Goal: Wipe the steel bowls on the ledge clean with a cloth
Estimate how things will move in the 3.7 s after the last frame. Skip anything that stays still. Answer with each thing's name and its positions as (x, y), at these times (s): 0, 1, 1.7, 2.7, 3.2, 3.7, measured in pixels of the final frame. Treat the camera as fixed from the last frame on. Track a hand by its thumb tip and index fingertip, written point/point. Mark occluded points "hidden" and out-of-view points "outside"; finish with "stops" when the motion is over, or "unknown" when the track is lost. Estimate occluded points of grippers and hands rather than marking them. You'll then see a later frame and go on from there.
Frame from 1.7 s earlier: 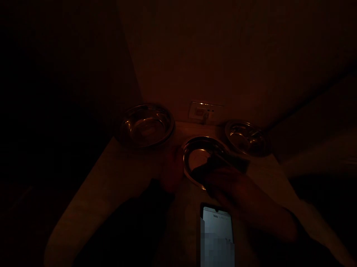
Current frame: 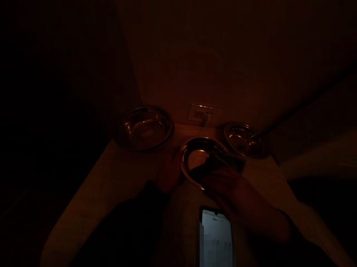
right hand: (210, 189)/(198, 184) (213, 188)/(203, 187) (209, 188)/(201, 187) (207, 188)/(200, 189) (205, 186)/(197, 186) (201, 185)/(195, 185)

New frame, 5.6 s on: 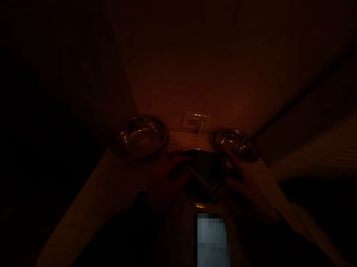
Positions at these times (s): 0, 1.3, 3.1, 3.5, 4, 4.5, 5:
dark green cloth: (204, 171) (203, 179) (235, 154) (202, 180) (191, 179) (186, 179) (187, 181)
round steel bowl: (202, 179) (202, 179) (202, 179) (197, 181) (194, 182) stops
left hand: (186, 169)/(191, 158) (192, 163)/(186, 150) (175, 154)/(178, 162) (174, 157)/(180, 162) (172, 159)/(179, 163) (167, 158)/(175, 162) (166, 159)/(174, 163)
right hand: (223, 174)/(217, 144) (216, 179)/(217, 145) (247, 155)/(241, 145) (205, 181)/(192, 168) (190, 179)/(186, 166) (180, 185)/(173, 173) (178, 191)/(170, 179)

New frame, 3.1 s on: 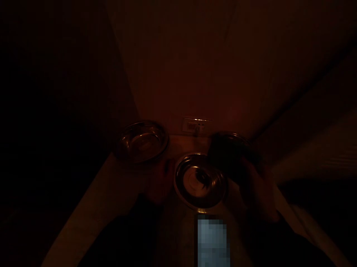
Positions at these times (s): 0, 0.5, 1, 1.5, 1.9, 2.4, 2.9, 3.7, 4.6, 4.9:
dark green cloth: (231, 157) (201, 183) (191, 182) (185, 182) (187, 184) (186, 181) (186, 190) (183, 197) (188, 197) (189, 200)
round steel bowl: (200, 181) (196, 184) (193, 185) (191, 180) (191, 183) (190, 180) (190, 181) (190, 182) (192, 185) (192, 186)
left hand: (175, 158)/(178, 166) (174, 161)/(180, 166) (172, 163)/(179, 167) (167, 162)/(175, 166) (166, 163)/(174, 167) (166, 162)/(175, 166) (166, 162)/(174, 166) (166, 162)/(174, 166) (169, 162)/(176, 167) (169, 162)/(176, 167)
right hand: (242, 158)/(237, 149) (204, 184)/(191, 172) (189, 182)/(185, 170) (179, 188)/(173, 176) (178, 193)/(170, 182) (174, 176)/(171, 176) (175, 176)/(170, 174) (171, 212)/(166, 188) (189, 209)/(177, 195) (196, 216)/(179, 198)

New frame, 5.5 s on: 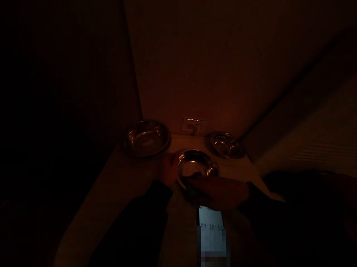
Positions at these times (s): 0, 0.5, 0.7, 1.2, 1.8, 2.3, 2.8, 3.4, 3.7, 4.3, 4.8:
dark green cloth: (194, 188) (197, 189) (191, 185) (185, 174) (184, 175) (193, 182) (183, 170) (186, 166) (186, 166) (187, 167) (190, 170)
round steel bowl: (198, 171) (198, 171) (196, 170) (196, 162) (196, 164) (197, 166) (196, 161) (198, 158) stops
left hand: (178, 154)/(183, 158) (180, 153)/(184, 159) (175, 151)/(181, 157) (176, 154)/(183, 153) (178, 153)/(182, 150) (180, 152)/(184, 150) (177, 154)/(178, 148) (182, 154)/(180, 149) (185, 156)/(182, 150) stops
right hand: (194, 201)/(183, 184) (199, 202)/(186, 188) (191, 195)/(183, 183) (181, 175)/(181, 168) (180, 175)/(181, 168) (192, 189)/(189, 184) (179, 173)/(179, 167) (185, 169)/(184, 165) (185, 168)/(183, 164) (187, 170)/(186, 168) (189, 174)/(189, 172)

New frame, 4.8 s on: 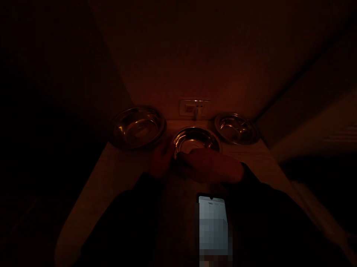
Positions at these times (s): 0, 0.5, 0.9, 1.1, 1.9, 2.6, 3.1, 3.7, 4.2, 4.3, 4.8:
dark green cloth: (182, 163) (187, 167) (183, 159) (181, 159) (188, 165) (191, 167) (177, 159) (189, 166) (181, 155) (187, 152) (188, 170)
right hand: (179, 168)/(183, 165) (187, 174)/(187, 170) (183, 164)/(184, 160) (179, 163)/(180, 159) (187, 172)/(189, 167) (191, 175)/(194, 171) (174, 162)/(178, 158) (189, 175)/(190, 170) (178, 160)/(179, 157) (182, 158)/(183, 154) (184, 177)/(180, 173)

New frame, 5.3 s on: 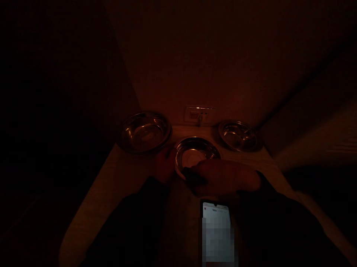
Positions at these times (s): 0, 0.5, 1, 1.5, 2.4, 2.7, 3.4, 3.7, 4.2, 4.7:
dark green cloth: (194, 179) (186, 169) (181, 164) (186, 170) (181, 169) (185, 172) (185, 173) (191, 172) (189, 171) (189, 170)
left hand: (177, 146)/(179, 144) (178, 147)/(182, 145) (176, 149)/(178, 142) (177, 148)/(181, 142) (177, 148)/(178, 143) (176, 147)/(177, 142) (176, 147)/(178, 142) (179, 147)/(179, 141) (183, 152)/(179, 142) (185, 153)/(183, 143)
right hand: (195, 190)/(193, 181) (178, 173)/(181, 167) (179, 170)/(178, 159) (184, 176)/(185, 167) (176, 172)/(181, 168) (185, 177)/(185, 173) (183, 179)/(184, 173) (189, 181)/(188, 174) (190, 178)/(188, 171) (186, 180)/(184, 169)

